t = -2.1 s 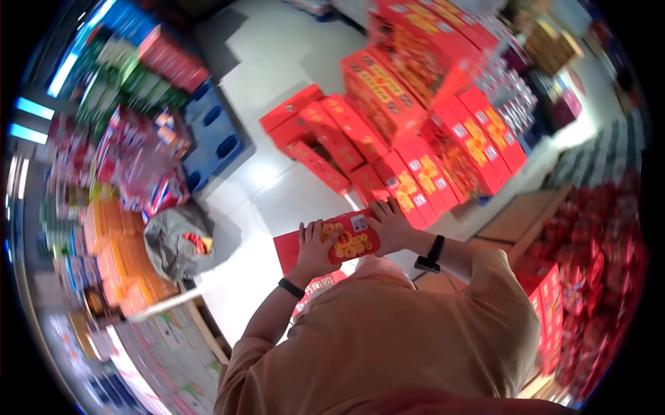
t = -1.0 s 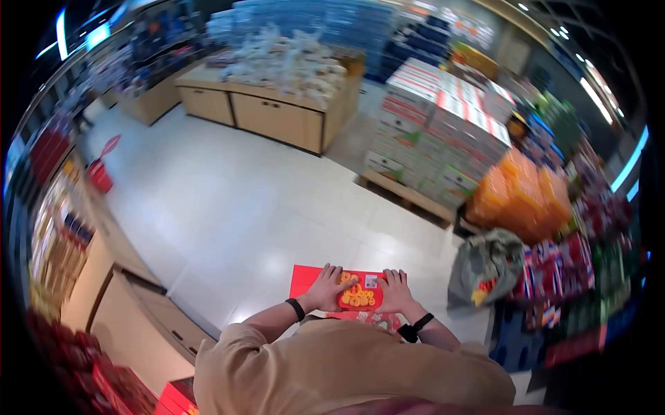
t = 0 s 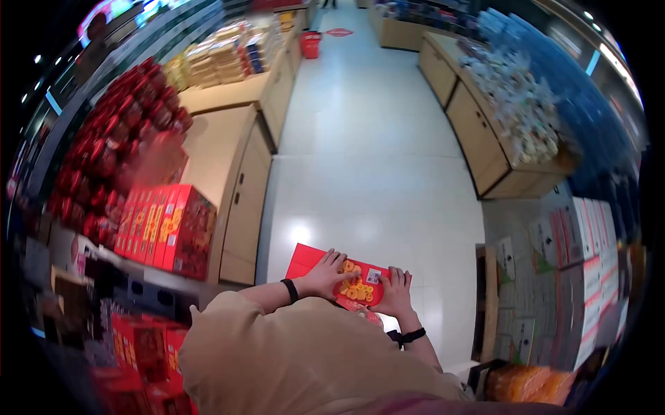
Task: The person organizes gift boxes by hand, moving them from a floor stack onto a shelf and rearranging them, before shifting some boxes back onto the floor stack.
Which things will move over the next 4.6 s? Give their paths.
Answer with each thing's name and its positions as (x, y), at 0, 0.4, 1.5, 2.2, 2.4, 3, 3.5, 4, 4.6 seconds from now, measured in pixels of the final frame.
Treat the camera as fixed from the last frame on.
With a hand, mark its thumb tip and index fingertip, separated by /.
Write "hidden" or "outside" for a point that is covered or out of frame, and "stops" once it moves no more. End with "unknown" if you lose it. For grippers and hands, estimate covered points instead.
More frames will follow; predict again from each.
red gift box with cookie print: (343, 278) (295, 246) (236, 136) (190, 140) (181, 149) (172, 162) (169, 163) (168, 165) (164, 167)
left hand: (343, 302)/(358, 271) (303, 262)/(304, 229) (245, 135)/(236, 119) (198, 134)/(185, 125) (186, 145)/(174, 136) (177, 165)/(165, 158) (172, 165)/(159, 172) (174, 172)/(159, 176) (208, 153)/(202, 164)
right hand: (368, 306)/(381, 277) (337, 251)/(327, 223) (260, 117)/(246, 110) (206, 117)/(192, 114) (196, 128)/(181, 125) (187, 141)/(174, 138) (186, 141)/(176, 136) (185, 137)/(174, 135) (192, 133)/(184, 128)

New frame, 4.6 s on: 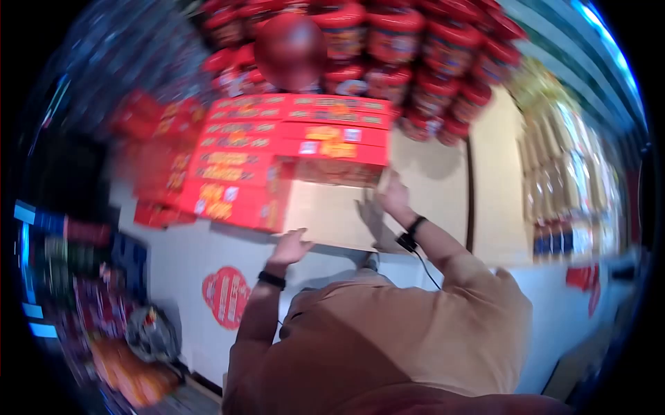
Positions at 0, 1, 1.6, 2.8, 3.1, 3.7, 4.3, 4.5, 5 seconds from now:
red gift box with cookie print: hidden (128, 124) (128, 124) (128, 124) (128, 124) (127, 123) (119, 124) (111, 132) (105, 165)
left hand: (311, 243)/(302, 229) (215, 322)/(211, 315) (160, 264)/(158, 262) (101, 182)/(104, 181) (97, 154)/(98, 155) (110, 122)/(108, 124) (99, 130)/(101, 128) (89, 140)/(91, 136) (83, 177)/(84, 169)
right hand: (376, 188)/(389, 165) (223, 289)/(230, 277) (160, 241)/(167, 234) (118, 136)/(119, 118) (121, 125)/(125, 106) (122, 127)/(126, 111) (115, 132)/(118, 114) (107, 139)/(109, 120) (95, 180)/(98, 155)

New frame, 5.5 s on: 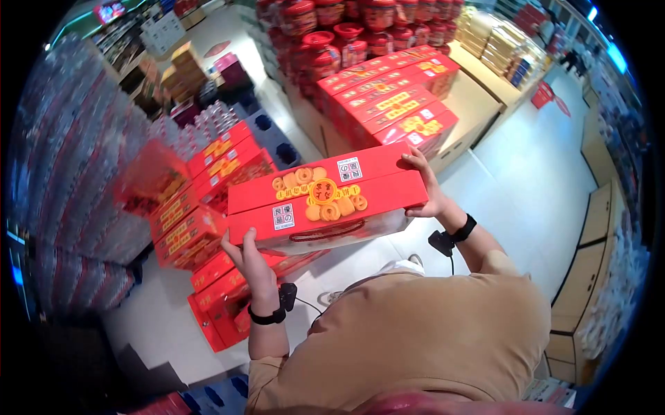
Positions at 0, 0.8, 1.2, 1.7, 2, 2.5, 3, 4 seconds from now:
red gift box with cookie print: (327, 199) (448, 180) (464, 135) (435, 105) (404, 99) (392, 107) stops
left hand: (249, 229)/(235, 222) (401, 167)/(387, 152) (427, 120)/(412, 112) (409, 97)/(392, 98) (395, 101)/(374, 105) (398, 108)/(377, 115) (385, 104)/(387, 112) (381, 98)/(380, 100)
right hand: (402, 214)/(403, 155) (507, 218)/(514, 187) (521, 156)/(520, 145) (485, 93)/(473, 91) (439, 79)/(433, 77) (428, 85)/(426, 91) (425, 93)/(416, 108) (417, 85)/(404, 92)

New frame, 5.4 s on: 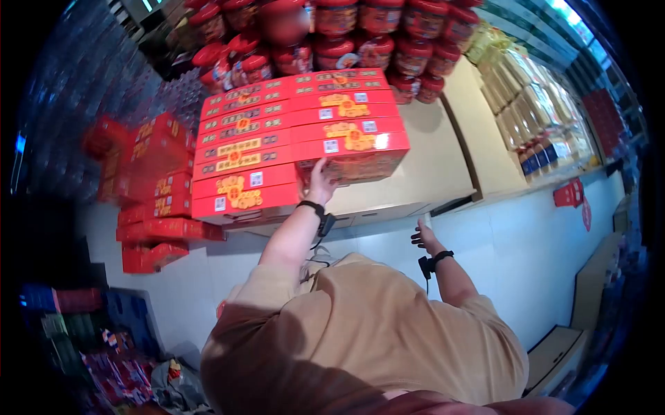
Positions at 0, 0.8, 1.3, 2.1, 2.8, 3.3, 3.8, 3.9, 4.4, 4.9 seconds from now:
red gift box with yellow text labels: hidden hidden hidden (118, 191) (118, 191) (118, 191) (116, 188) (118, 187) (121, 191) (112, 205)
left hand: (322, 158)/(329, 161) (287, 300)/(290, 305) (275, 351)/(273, 351) (259, 389)/(265, 392) (204, 368)/(211, 370) (139, 335)/(143, 336) (130, 313)/(133, 316) (131, 314)/(135, 317) (118, 288)/(120, 291) (102, 274)/(96, 269)
right hand: (419, 218)/(415, 229) (426, 255)/(426, 263) (386, 307)/(394, 306) (299, 302)/(312, 301) (203, 259)/(207, 252) (155, 244)/(160, 234) (105, 205)/(107, 187) (104, 201)/(106, 183) (108, 198)/(105, 183) (98, 217)/(88, 199)

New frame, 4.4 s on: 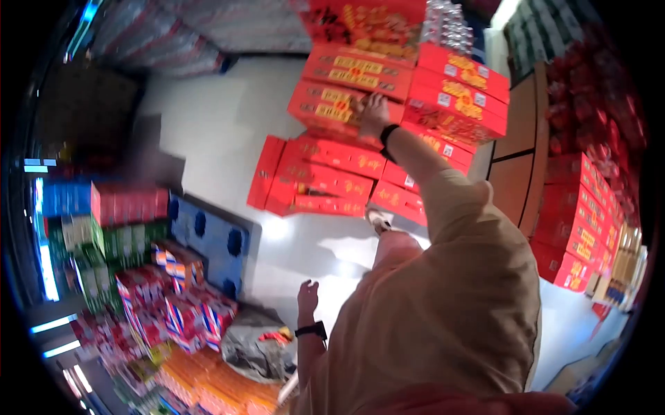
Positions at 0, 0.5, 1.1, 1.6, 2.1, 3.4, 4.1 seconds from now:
red gift box with yellow text labels: (341, 111) (366, 153) (451, 285) (510, 343) (549, 361) (589, 287) (583, 278)
left hand: (318, 284)/(310, 282) (312, 275)/(285, 254) (394, 328)/(399, 311) (483, 375)/(494, 372) (537, 372)/(551, 365) (586, 304)/(594, 291) (588, 294)/(599, 282)
right hand: (361, 134)/(359, 101) (410, 209)/(404, 162) (470, 373)/(494, 361) (513, 395)/(535, 386) (543, 393)/(559, 386) (599, 304)/(605, 295) (588, 300)/(595, 286)

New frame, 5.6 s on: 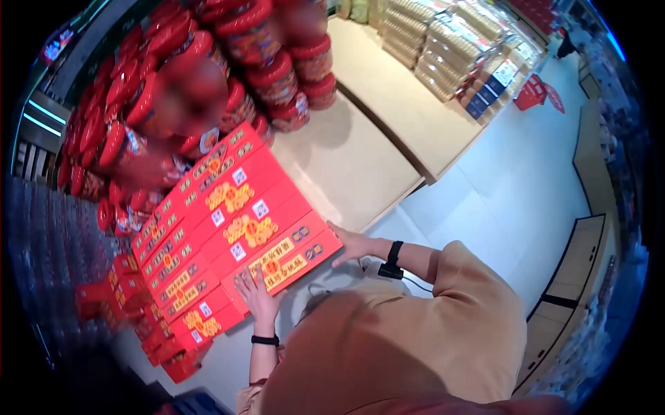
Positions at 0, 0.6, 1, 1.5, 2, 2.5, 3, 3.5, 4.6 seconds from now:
red gift box with yellow text labels: (283, 261) (280, 264) (280, 263) (276, 271) (272, 275) (272, 275) (272, 275) (272, 275) hidden
left hand: (285, 293)/(258, 266) (282, 296)/(253, 268) (282, 295)/(255, 267) (302, 325)/(280, 312) (298, 405)/(288, 402) (288, 409)/(278, 405) (250, 414)/(249, 414) (205, 402)/(205, 402) (87, 320)/(73, 310)
right hand: (336, 266)/(328, 221) (315, 237)/(320, 212) (315, 238)/(318, 212) (317, 236)/(313, 222) (330, 259)/(332, 262) (267, 360)/(270, 347) (216, 379)/(214, 369) (185, 357)/(187, 348) (125, 306)/(115, 285)

